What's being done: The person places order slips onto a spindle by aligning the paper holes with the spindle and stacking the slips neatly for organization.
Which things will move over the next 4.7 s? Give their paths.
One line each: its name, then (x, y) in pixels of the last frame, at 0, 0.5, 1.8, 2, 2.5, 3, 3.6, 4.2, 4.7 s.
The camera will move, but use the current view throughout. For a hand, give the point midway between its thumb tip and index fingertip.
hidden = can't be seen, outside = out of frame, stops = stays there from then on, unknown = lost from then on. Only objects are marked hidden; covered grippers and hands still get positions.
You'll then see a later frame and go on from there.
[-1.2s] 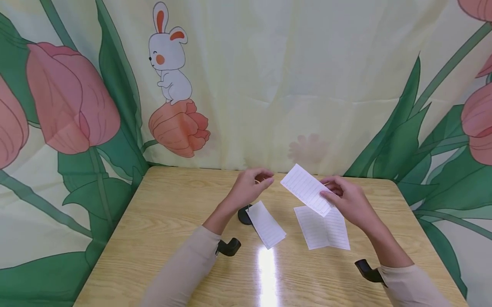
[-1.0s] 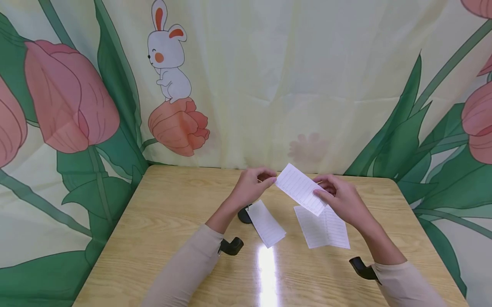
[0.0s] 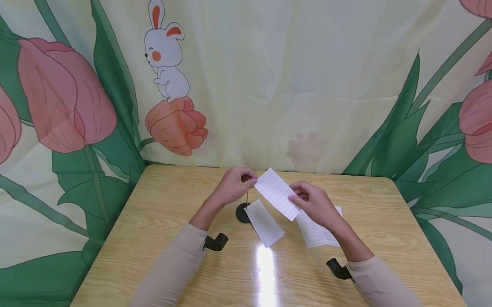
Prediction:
white lined order slip: (278, 194) (271, 196) (270, 199) (269, 199) (269, 202) (267, 209) (265, 216) (264, 222) (264, 224)
left hand: (259, 183) (252, 186) (250, 190) (250, 190) (250, 193) (249, 198) (249, 203) (248, 207) (248, 208)
right hand: (291, 195) (284, 197) (282, 198) (282, 198) (281, 202) (280, 210) (279, 218) (277, 225) (275, 227)

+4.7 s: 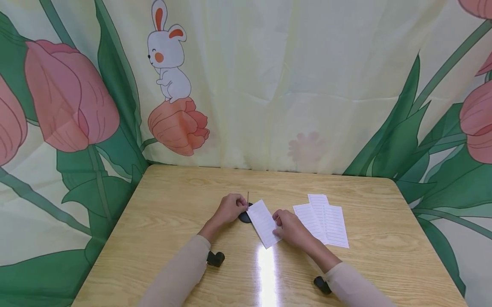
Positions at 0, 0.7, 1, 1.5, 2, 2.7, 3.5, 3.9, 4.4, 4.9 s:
white lined order slip: (336, 226) (336, 226) (336, 226) (336, 226) (335, 225) (341, 226) (344, 226) (346, 221) (342, 210) (330, 197)
left hand: (249, 208) (248, 205) (247, 208) (249, 211) (250, 212) (249, 213) (249, 213) (249, 210) (247, 197) (251, 186)
right hand: (276, 227) (299, 218) (316, 218) (338, 223) (345, 229) (354, 228) (358, 226) (364, 219) (358, 209) (345, 199)

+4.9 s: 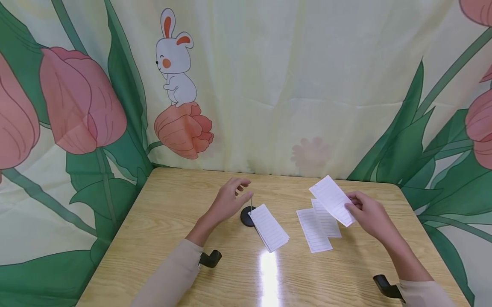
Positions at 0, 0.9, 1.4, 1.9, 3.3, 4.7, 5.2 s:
white lined order slip: (334, 200) (305, 194) (293, 194) (280, 198) (272, 203) (272, 208) (270, 214)
left hand: (255, 189) (275, 183) (273, 184) (263, 186) (256, 192) (255, 197) (254, 201)
right hand: (349, 204) (319, 194) (305, 194) (294, 197) (285, 203) (284, 207) (283, 216)

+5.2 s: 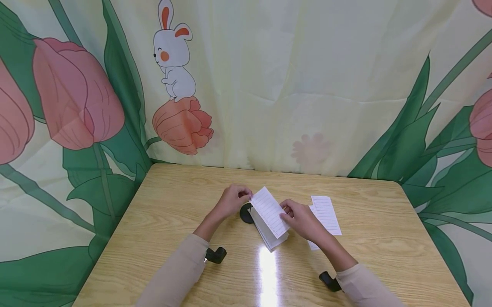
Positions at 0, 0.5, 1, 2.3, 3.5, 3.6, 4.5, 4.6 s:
white lined order slip: (271, 212) (268, 221) (266, 224) stops
white lined order slip: (313, 246) (313, 246) (313, 246) (313, 246) (311, 229) (312, 228) (317, 227) (318, 226)
left hand: (254, 198) (253, 204) (252, 208) stops
right hand: (283, 213) (280, 224) (280, 228) (308, 224) (329, 235) (330, 235) (331, 232) (332, 231)

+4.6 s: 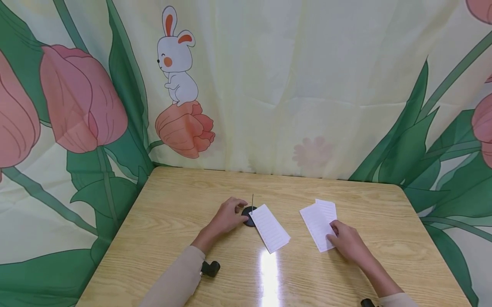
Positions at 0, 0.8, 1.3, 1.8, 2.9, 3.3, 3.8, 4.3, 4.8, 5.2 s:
white lined order slip: (319, 227) (320, 211) (311, 201) (301, 196) (281, 199) (276, 200) (275, 202) stops
left hand: (250, 212) (249, 193) (257, 184) (269, 183) (263, 187) (259, 189) (257, 190) stops
right hand: (333, 233) (336, 215) (328, 204) (317, 198) (295, 202) (290, 203) stops

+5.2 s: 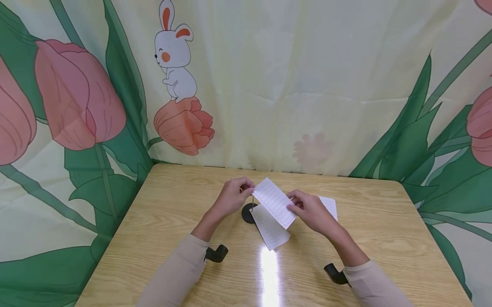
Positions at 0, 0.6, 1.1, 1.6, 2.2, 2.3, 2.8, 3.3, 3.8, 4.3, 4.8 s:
white lined order slip: (274, 203) (273, 206) (273, 211) (270, 217) (269, 223) stops
left hand: (257, 191) (258, 191) (257, 195) (256, 200) (254, 207) (254, 207) (254, 208) (253, 206) (252, 207) (253, 211) (253, 212)
right hand: (289, 204) (287, 208) (285, 214) (283, 223) (283, 229) (283, 230) (283, 230) (300, 223) (327, 216) (338, 226) (340, 224)

